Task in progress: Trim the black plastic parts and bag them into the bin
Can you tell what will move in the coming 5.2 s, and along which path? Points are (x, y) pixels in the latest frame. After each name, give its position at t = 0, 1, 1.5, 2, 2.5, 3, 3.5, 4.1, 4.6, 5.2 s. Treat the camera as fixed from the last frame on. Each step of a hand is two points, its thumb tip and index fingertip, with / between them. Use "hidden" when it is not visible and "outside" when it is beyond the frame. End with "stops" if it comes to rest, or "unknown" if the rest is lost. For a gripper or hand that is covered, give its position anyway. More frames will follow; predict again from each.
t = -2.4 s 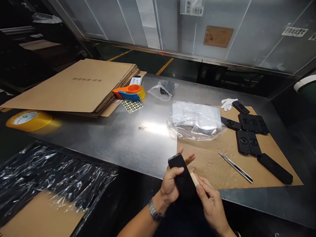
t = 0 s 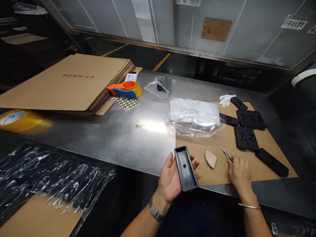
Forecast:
black plastic shell: (186, 169) (168, 166) (168, 166) (166, 166) (159, 168) (152, 172) (154, 173) (164, 168) (165, 169) (165, 171)
utility knife: (230, 159) (185, 200) (184, 204) (184, 203) (184, 199) (177, 202) (179, 201) (189, 186) (188, 194) (189, 194)
left hand: (174, 153)/(186, 152) (156, 155)/(163, 144) (154, 157)/(160, 144) (152, 160)/(157, 145) (142, 166)/(145, 148) (133, 178)/(131, 157) (136, 175)/(133, 156) (151, 157)/(164, 150) (152, 157)/(159, 146) (151, 160)/(156, 147)
right hand: (230, 160)/(230, 160) (186, 202)/(191, 217) (183, 204)/(189, 220) (181, 204)/(189, 219) (185, 204)/(181, 203) (186, 206)/(180, 191) (189, 208)/(181, 190) (198, 193)/(188, 177) (194, 198)/(188, 183) (195, 199)/(189, 186)

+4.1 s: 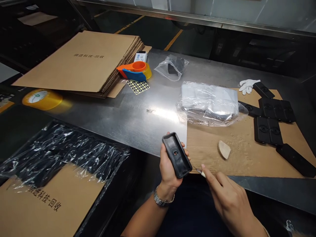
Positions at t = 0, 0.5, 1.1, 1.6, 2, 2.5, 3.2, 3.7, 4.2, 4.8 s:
black plastic shell: (177, 155) (178, 156) (178, 157) (180, 157) (182, 158) (185, 154) (200, 168) (200, 185) (195, 170) (200, 178)
utility knife: (206, 176) (205, 184) (206, 185) (209, 183) (209, 182) (211, 212) (214, 179) (232, 168) (213, 178) (231, 162)
left hand: (164, 142)/(177, 137) (165, 143)/(172, 132) (165, 145)/(169, 133) (168, 143)/(174, 132) (172, 143)/(177, 132) (175, 140)/(182, 129) (198, 151)/(209, 164) (204, 162)/(217, 186) (191, 151)/(201, 154) (198, 157)/(213, 168)
right hand: (214, 183)/(203, 166) (209, 188)/(202, 172) (210, 190)/(203, 175) (212, 187)/(205, 174) (211, 184)/(208, 184) (202, 193)/(199, 208) (198, 180)/(209, 185) (212, 163)/(208, 165) (202, 184)/(203, 168) (213, 162)/(214, 162)

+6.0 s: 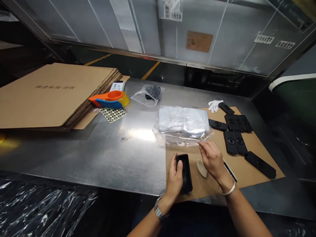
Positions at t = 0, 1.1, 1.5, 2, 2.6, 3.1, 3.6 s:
black plastic shell: (184, 173) (183, 173) (183, 173) (183, 173) (183, 173) (187, 174) (188, 188)
small clear plastic bag: hidden (185, 135) (185, 140) (185, 161) (179, 162) (171, 163) (176, 161)
left hand: (181, 161)/(178, 154) (175, 138)/(176, 132) (177, 138)/(181, 136) (182, 162)/(180, 163) (175, 174)/(180, 164) (164, 170)/(168, 164) (174, 174)/(177, 174)
right hand: (201, 147)/(197, 144) (194, 133)/(192, 135) (192, 138)/(192, 143) (180, 166)/(184, 172) (181, 173)/(176, 175) (195, 181)/(195, 186) (197, 192)/(198, 202)

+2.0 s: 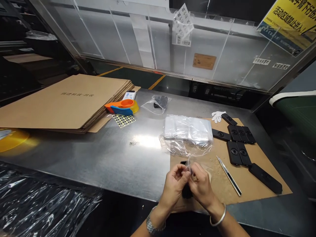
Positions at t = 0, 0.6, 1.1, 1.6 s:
black plastic shell: (187, 184) (187, 184) (191, 183) (191, 198)
small clear plastic bag: (190, 167) (184, 168) (176, 170) (180, 168)
left hand: (187, 168)/(185, 169) (180, 180)/(185, 171) (169, 176)/(172, 171) (177, 181)/(181, 181)
right hand: (186, 172)/(188, 178) (186, 179)/(181, 180) (198, 190)/(198, 195) (200, 202)/(201, 213)

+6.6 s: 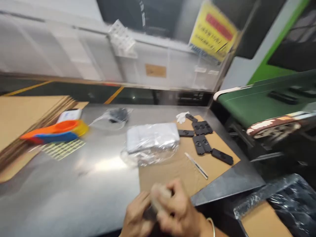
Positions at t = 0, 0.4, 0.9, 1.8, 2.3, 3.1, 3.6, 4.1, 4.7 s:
black plastic shell: (151, 214) (145, 199) (140, 202) (143, 220) (142, 204) (145, 214) (147, 236) stops
beige wedge-shaped pad: (160, 196) (157, 193) (149, 216) (150, 211) (173, 173) stops
left hand: (161, 214)/(163, 199) (148, 199)/(153, 181) (123, 188)/(141, 177) (147, 187)/(156, 193) (134, 189)/(147, 185) (137, 198)/(153, 191) (143, 200)/(164, 217) (146, 198)/(162, 227) (149, 199)/(164, 224)
right hand: (156, 221)/(150, 198) (158, 210)/(154, 192) (155, 223)/(143, 208) (156, 222)/(145, 205) (172, 176)/(173, 165) (156, 213)/(149, 209) (158, 199)/(153, 196) (161, 200)/(159, 202) (162, 201)/(163, 205)

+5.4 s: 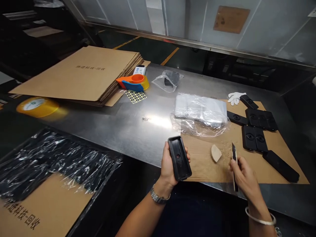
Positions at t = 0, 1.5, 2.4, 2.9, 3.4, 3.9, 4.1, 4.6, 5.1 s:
black plastic shell: (180, 158) (171, 156) (157, 163) (160, 157) (167, 158) (168, 159) (169, 159) (171, 159) (172, 160)
utility knife: (235, 167) (192, 204) (185, 191) (193, 182) (197, 183) (197, 184) stops
left hand: (169, 141)/(185, 141) (153, 148)/(170, 136) (128, 173)/(147, 147) (140, 155)/(154, 140) (151, 145)/(167, 138) (150, 146)/(167, 139) (152, 146)/(170, 140) (158, 142)/(178, 148) (158, 147)/(174, 138)
right hand: (231, 161)/(231, 165) (185, 194)/(188, 210) (194, 198)/(186, 180) (200, 188)/(189, 171) (199, 189)/(193, 173) (200, 189)/(194, 174) (201, 188)/(195, 173) (203, 186)/(197, 178) (198, 184)/(199, 195)

